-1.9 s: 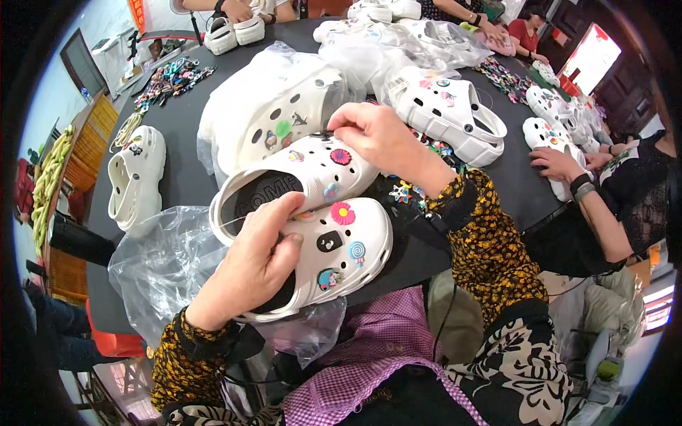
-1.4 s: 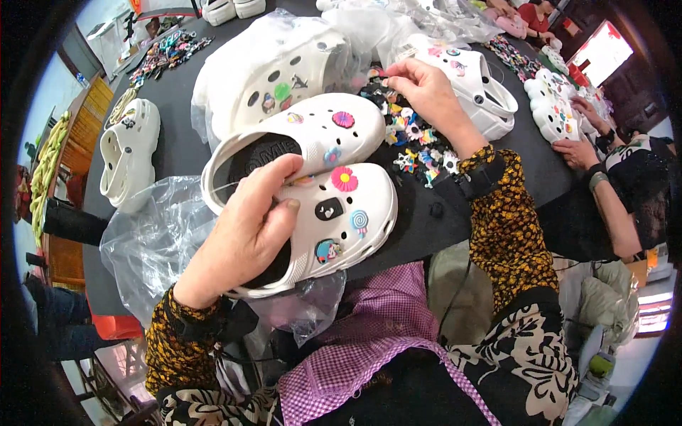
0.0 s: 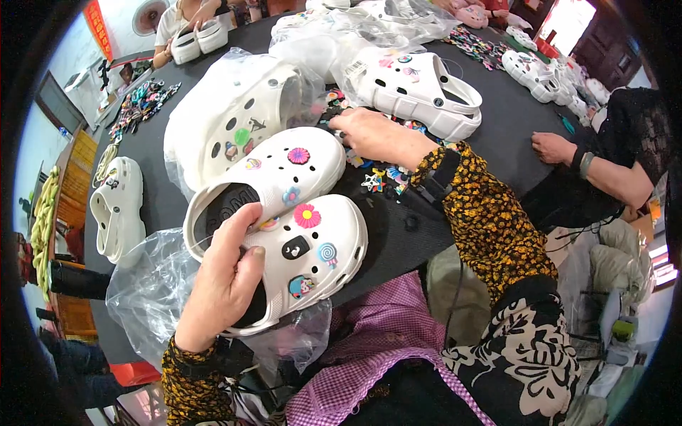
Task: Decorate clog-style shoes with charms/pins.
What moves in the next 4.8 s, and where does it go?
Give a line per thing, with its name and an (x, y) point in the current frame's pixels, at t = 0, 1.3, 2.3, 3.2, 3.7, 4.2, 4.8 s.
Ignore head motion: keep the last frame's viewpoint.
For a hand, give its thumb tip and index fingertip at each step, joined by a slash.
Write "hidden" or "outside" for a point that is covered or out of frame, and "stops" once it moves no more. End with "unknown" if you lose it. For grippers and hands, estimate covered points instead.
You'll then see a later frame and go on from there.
right hand: (346, 140)/(333, 129) (385, 135)/(377, 125) (386, 162)/(384, 145) (398, 119)/(394, 112) (393, 143)/(387, 132) (393, 134)/(391, 128) (381, 143)/(375, 137)

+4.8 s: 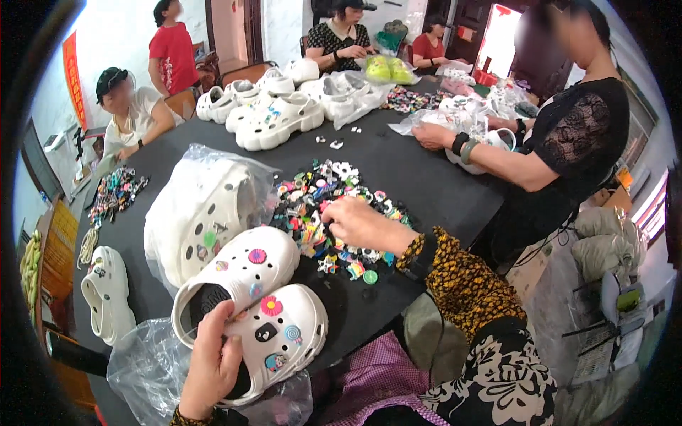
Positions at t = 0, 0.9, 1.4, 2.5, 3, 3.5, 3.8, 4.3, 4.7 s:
blue charm: hidden (334, 205) (334, 205) (334, 205) (334, 205) (334, 232) (341, 236) (335, 332) (266, 329)
right hand: (333, 225)/(328, 220) (348, 213)/(334, 212) (346, 207)/(336, 197) (359, 208)/(352, 196) (356, 215)/(347, 206) (345, 224)/(347, 219) (346, 213)/(345, 214) (343, 258)/(330, 245) (289, 251)/(276, 240)

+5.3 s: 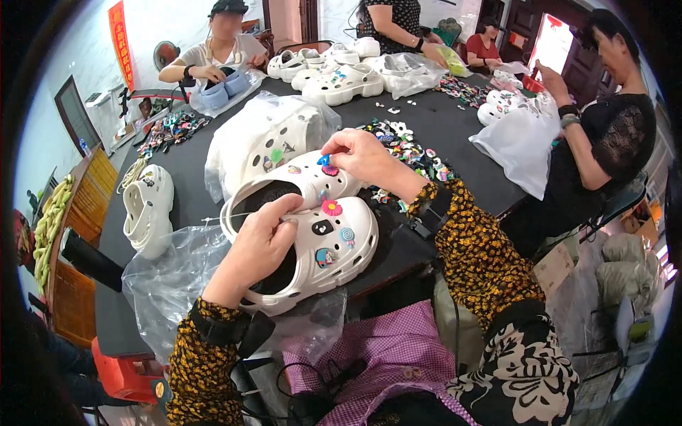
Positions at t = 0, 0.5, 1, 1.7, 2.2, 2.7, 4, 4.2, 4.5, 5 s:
blue charm: (324, 161) (317, 156) (311, 159) (306, 164) (307, 167) (321, 159) (308, 155) (305, 157) stops
right hand: (330, 160)/(325, 154) (331, 161)/(330, 159) (331, 159)/(325, 159) (340, 175)/(331, 176) (338, 179)/(325, 183) (322, 178)/(326, 174) (322, 155)/(318, 155) (324, 154)/(320, 155) (326, 157)/(322, 157) (324, 162)/(319, 157)

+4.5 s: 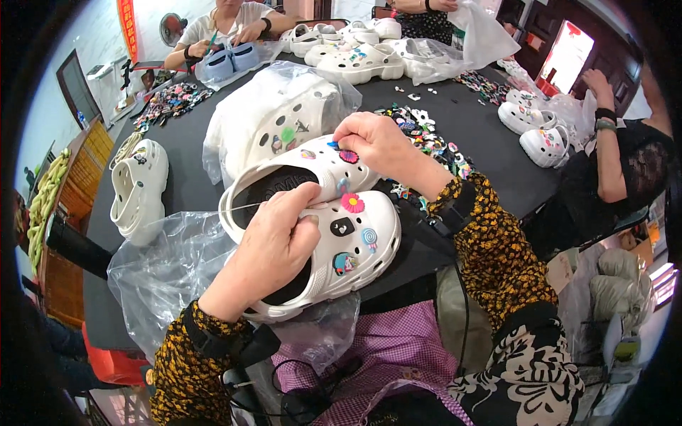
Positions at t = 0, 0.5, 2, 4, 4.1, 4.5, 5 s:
blue charm: (332, 145) (331, 145) (325, 165) hidden hidden hidden hidden
red star charm: hidden hidden hidden (399, 140) (399, 140) (409, 124) (407, 127)
left hand: (306, 223)/(316, 194) (301, 221)/(313, 191) (303, 222)/(310, 188) (295, 222)/(303, 193) stops
right hand: (345, 141)/(340, 140) (343, 147)/(337, 140) (338, 161)/(333, 162) (400, 142)/(397, 138) (401, 143)/(397, 140) (415, 127)/(406, 123) (408, 134)/(395, 124)

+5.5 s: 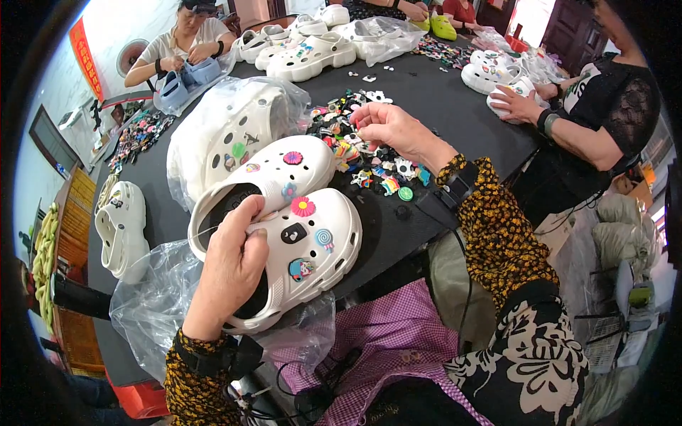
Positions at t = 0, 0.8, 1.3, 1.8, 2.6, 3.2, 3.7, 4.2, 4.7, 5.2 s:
white clog with purple flower charm: (262, 184) (259, 188) (259, 188) (259, 188) (259, 188) (259, 188) (259, 188) (259, 188) (266, 173) (278, 200)
white clog with pink daisy and lollipop charms: (280, 255) (290, 269) stops
red star charm: (358, 125) (324, 179) (304, 232) (315, 244) (358, 210) (412, 155) (413, 170) (413, 175) (414, 147) (360, 126)
white multicolored charm: hidden (318, 202) (295, 240) (305, 265) (341, 271) (378, 190) hidden hidden hidden hidden
left hand: (256, 233)/(259, 204) (276, 237)/(255, 197) (313, 266)/(304, 262) (302, 281)/(296, 287) (329, 291)/(331, 271) (344, 205)/(353, 180) (335, 125)/(325, 129) (284, 114)/(268, 118) (255, 193)/(255, 203) (264, 233)/(262, 242)
right hand: (358, 133)/(349, 124) (325, 203)/(314, 171) (308, 259)/(311, 240) (331, 239)/(314, 236) (366, 208)/(352, 195) (415, 153)/(418, 150) (418, 166)/(418, 164) (419, 170)/(418, 167) (417, 151)/(416, 138) (354, 130)/(338, 117)

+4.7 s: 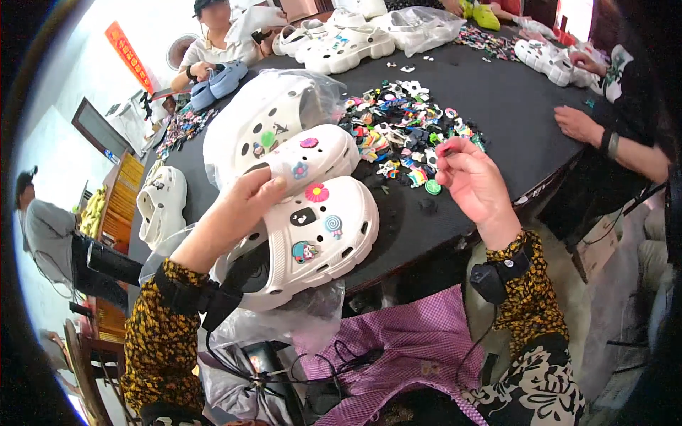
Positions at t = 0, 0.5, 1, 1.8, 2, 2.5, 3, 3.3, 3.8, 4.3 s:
white clog with purple flower charm: (290, 167) (296, 193) (276, 205) (257, 211) (257, 213) (255, 212) stops
white clog with pink daisy and lollipop charms: (290, 243) (290, 243) (294, 280) (293, 280) stops
red star charm: (444, 152) (380, 126) (331, 148) (323, 169) (322, 167) (319, 159) (319, 167) (319, 167) (320, 169) (313, 177)
left hand: (280, 185)/(281, 196) (283, 223)/(282, 232) (280, 300)/(269, 227) (281, 306)/(271, 232) (282, 307)/(270, 232) (281, 309)/(271, 232) (281, 311)/(271, 232) stops
right hand: (448, 157)/(447, 143) (372, 129)/(359, 117) (329, 162)/(316, 141) (330, 164)/(320, 158) (329, 161)/(322, 157) (330, 156)/(325, 152) (331, 163)/(325, 159) (332, 161)/(326, 157) (330, 164)/(324, 160) (325, 170)/(312, 168)

